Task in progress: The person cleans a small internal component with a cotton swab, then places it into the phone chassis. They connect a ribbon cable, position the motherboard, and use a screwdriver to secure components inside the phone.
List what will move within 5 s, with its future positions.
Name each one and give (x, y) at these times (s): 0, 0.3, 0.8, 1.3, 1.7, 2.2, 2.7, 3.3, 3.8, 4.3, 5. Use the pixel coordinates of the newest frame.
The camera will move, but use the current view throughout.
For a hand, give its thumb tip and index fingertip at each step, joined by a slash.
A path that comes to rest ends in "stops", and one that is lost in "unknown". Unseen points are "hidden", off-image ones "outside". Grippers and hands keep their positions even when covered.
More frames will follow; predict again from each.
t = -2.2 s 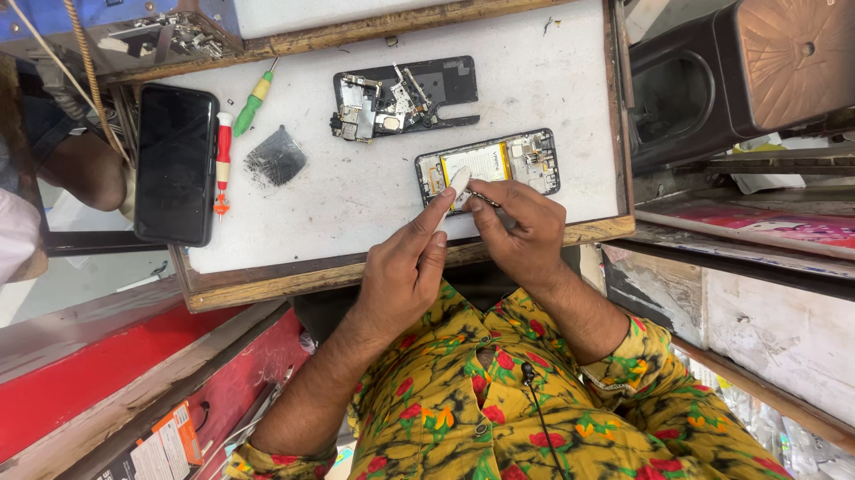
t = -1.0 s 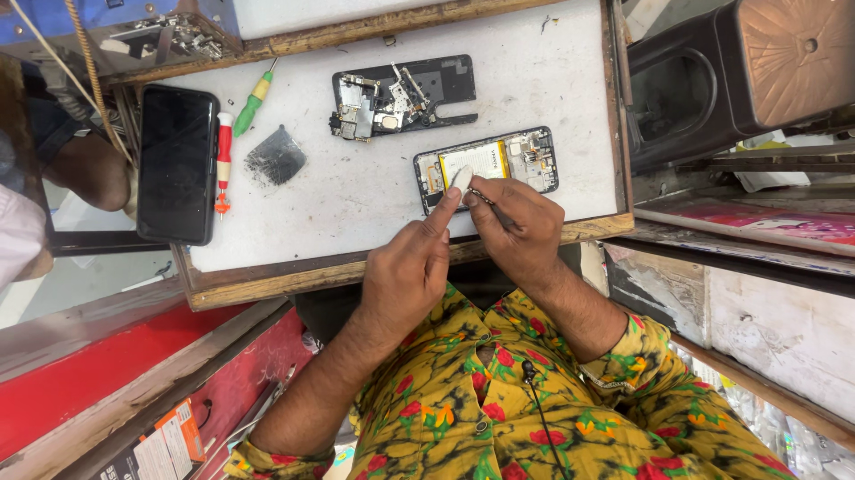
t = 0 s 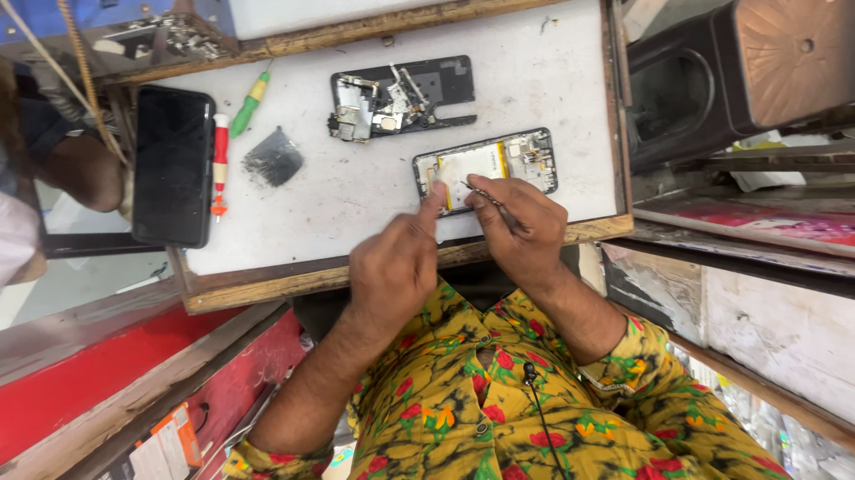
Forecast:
white toothbrush: (438, 183) (464, 196) (466, 201) (454, 184) (491, 199) (448, 209) (483, 220) (512, 236) (514, 220) (494, 242) (468, 215)
small circuit board: (486, 196) (488, 204) (487, 202) (477, 196) (494, 177) (487, 221) (503, 220) (515, 210) (507, 210) (513, 216) (489, 233)
left hand: (427, 230)/(445, 183) (444, 238)/(459, 197) (446, 239)/(462, 199) (442, 235)/(451, 190) (471, 247)/(482, 210) (480, 223)/(474, 218) (452, 276)/(470, 224) (481, 287)/(503, 235) (478, 276)/(506, 232) (461, 290)/(484, 246) (464, 241)/(458, 188)
right hand: (476, 196)/(476, 175) (476, 196)/(477, 179) (479, 193)/(480, 176) (494, 204)/(480, 162) (554, 151)/(512, 160) (531, 193)/(495, 136) (531, 169)/(511, 124) (543, 156)/(516, 108) (565, 161)/(505, 117) (545, 149)/(515, 99) (524, 165)/(466, 147)

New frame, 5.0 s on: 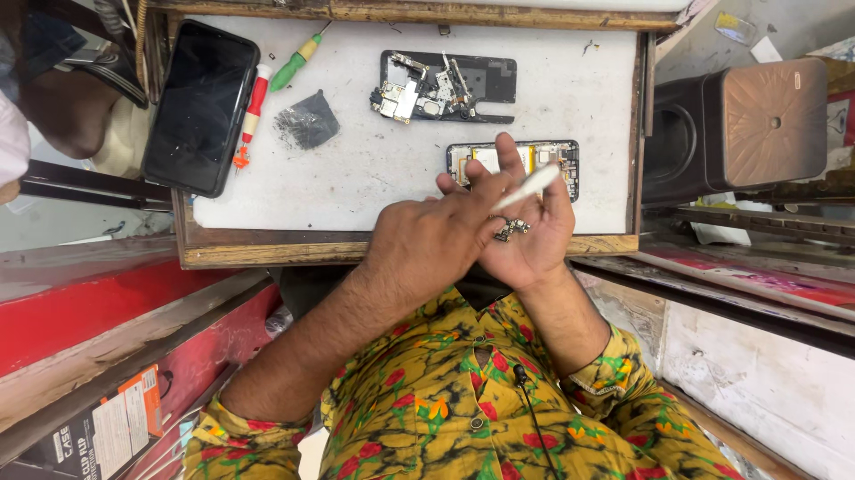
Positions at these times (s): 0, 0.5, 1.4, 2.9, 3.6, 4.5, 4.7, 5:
white toothbrush: (502, 204) (482, 256) (477, 259) (491, 258) (315, 104) (340, 127) stops
small circuit board: (510, 228) (510, 215) (521, 215) (511, 237) (529, 230) (424, 183) (439, 181) (451, 185)
left hand: (492, 230)/(498, 176) (474, 277)/(516, 233) (473, 281)/(509, 234) (491, 276)/(529, 237) (348, 162)/(346, 128) (420, 183)/(415, 158) (431, 178)/(426, 155) (446, 181)/(443, 162)
right hand: (556, 168)/(503, 142) (573, 155)/(552, 142) (599, 164)/(575, 134) (575, 168)/(539, 163) (592, 154)/(552, 140) (486, 218)/(485, 197) (466, 227)/(460, 197) (471, 222)/(464, 203)

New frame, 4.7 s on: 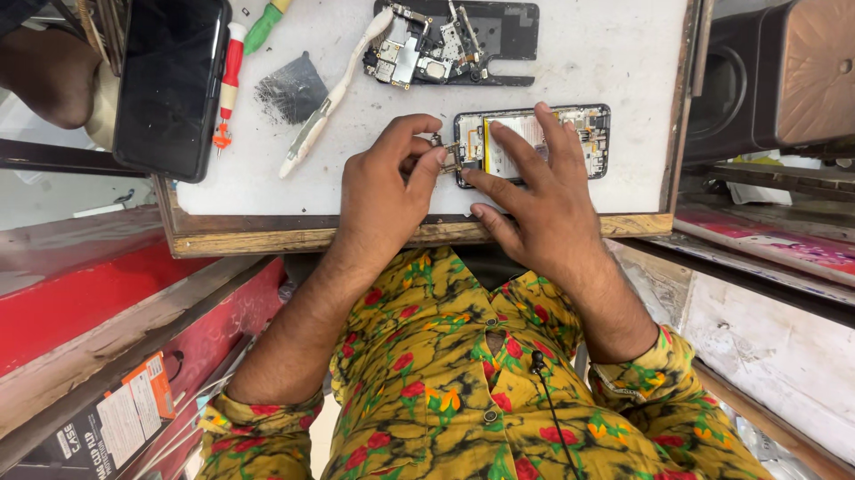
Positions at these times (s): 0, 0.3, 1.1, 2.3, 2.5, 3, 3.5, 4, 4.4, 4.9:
small circuit board: (449, 156) (463, 161) (470, 165) stops
left hand: (440, 153)/(434, 126) (457, 156)/(455, 132) (460, 157)/(454, 136) (466, 160)/(463, 128) (464, 161)/(462, 134) (468, 161)/(460, 136) (461, 155)/(463, 133) (467, 141)/(467, 135) stops
right hand: (479, 208)/(473, 175) (485, 202)/(478, 181) (494, 200)/(488, 181) (491, 200)/(483, 181) (491, 198)/(482, 179) (492, 195)/(486, 177) (492, 196)/(486, 177) (494, 193)/(490, 178) (493, 193)/(487, 173) (492, 195)/(491, 186)

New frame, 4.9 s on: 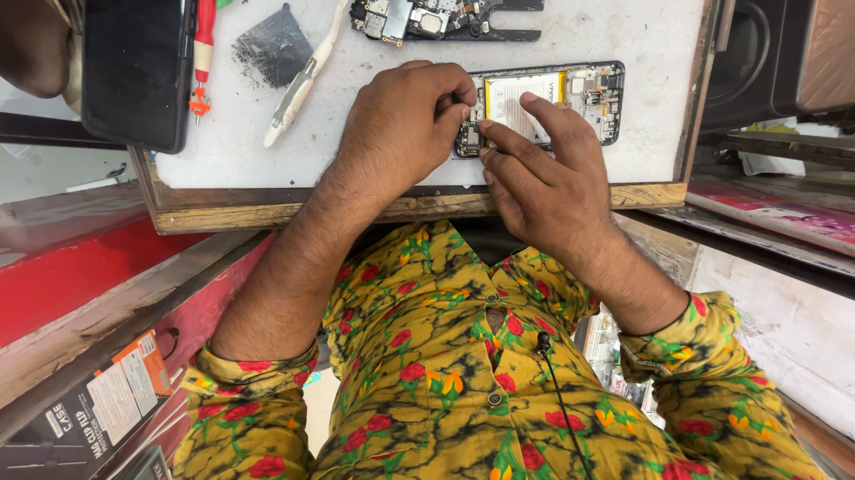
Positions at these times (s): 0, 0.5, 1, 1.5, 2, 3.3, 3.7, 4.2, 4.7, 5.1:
left hand: (465, 106)/(463, 99) (463, 111)/(458, 102) (465, 108)/(461, 98) (466, 136)/(460, 100) (470, 129)/(457, 95) (476, 131)/(461, 93) (469, 139)/(458, 102) (466, 126)/(460, 101) (476, 122)/(467, 95) (473, 148)/(469, 96)
right hand: (491, 168)/(490, 158) (496, 175)/(474, 145) (487, 172)/(475, 126) (497, 171)/(482, 139) (495, 172)/(484, 145) (500, 176)/(487, 152) (506, 175)/(489, 146) (507, 173)/(490, 144) (510, 176)/(485, 146) (508, 164)/(491, 136)

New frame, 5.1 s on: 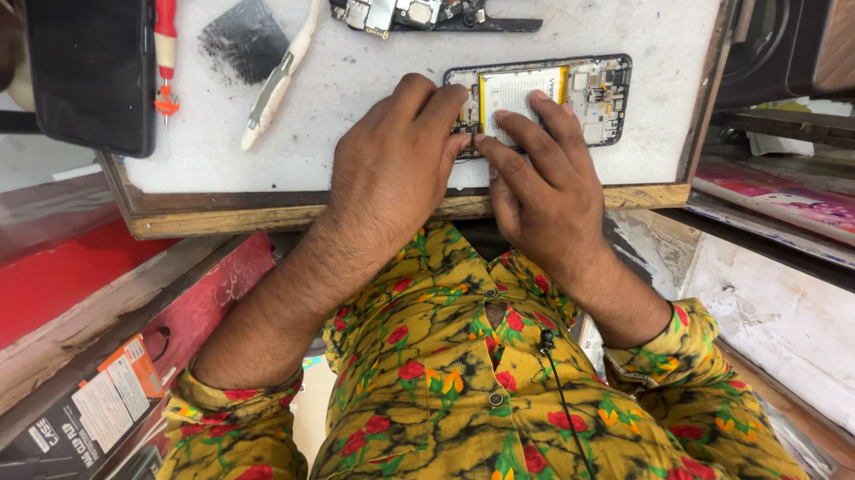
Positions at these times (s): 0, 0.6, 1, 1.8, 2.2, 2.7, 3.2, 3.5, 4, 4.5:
small circuit board: (466, 131) (465, 125) (464, 125) (448, 144) (462, 141) (460, 142) (466, 142) stops
left hand: (464, 149)/(459, 94) (466, 144)/(448, 80) (469, 135)/(452, 92) (450, 123)/(448, 107) (462, 107)/(456, 99) (452, 164)/(462, 112) (456, 158)/(465, 124) (457, 156)/(459, 131) (460, 138)/(462, 118) (465, 126)/(468, 100)
right hand: (500, 165)/(483, 136) (491, 161)/(484, 141) (491, 162)/(487, 145) (491, 160)/(486, 145) (481, 156)/(488, 146) stops

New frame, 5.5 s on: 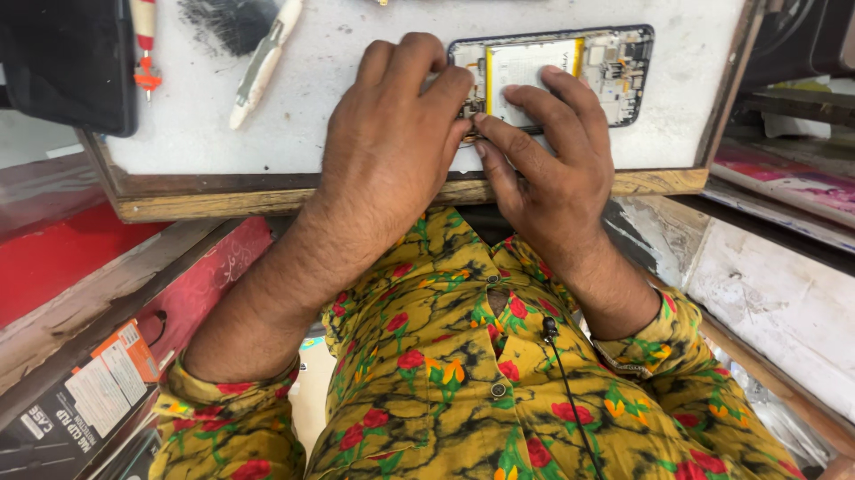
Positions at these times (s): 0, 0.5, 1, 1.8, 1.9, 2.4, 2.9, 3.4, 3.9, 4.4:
small circuit board: (472, 127) (467, 115) (481, 118) (474, 112) (472, 111) (465, 107) (466, 108) (467, 110) (467, 114) (464, 117)
left hand: (461, 134)/(463, 78) (435, 137)/(459, 96) (470, 126)/(461, 105) (466, 107)/(452, 90) (463, 93)/(451, 81) (450, 79)/(443, 67) (447, 97)/(448, 82) (430, 124)/(465, 87) (434, 123)/(466, 92) (429, 128)/(470, 99)
right hand: (484, 144)/(485, 119) (491, 147)/(481, 121) (520, 136)/(506, 115) (513, 146)/(487, 122) (507, 146)/(484, 122) (503, 148)/(485, 123) (497, 142)/(486, 106) (494, 140)/(489, 107) (496, 140)/(487, 107) (502, 137)/(493, 111)

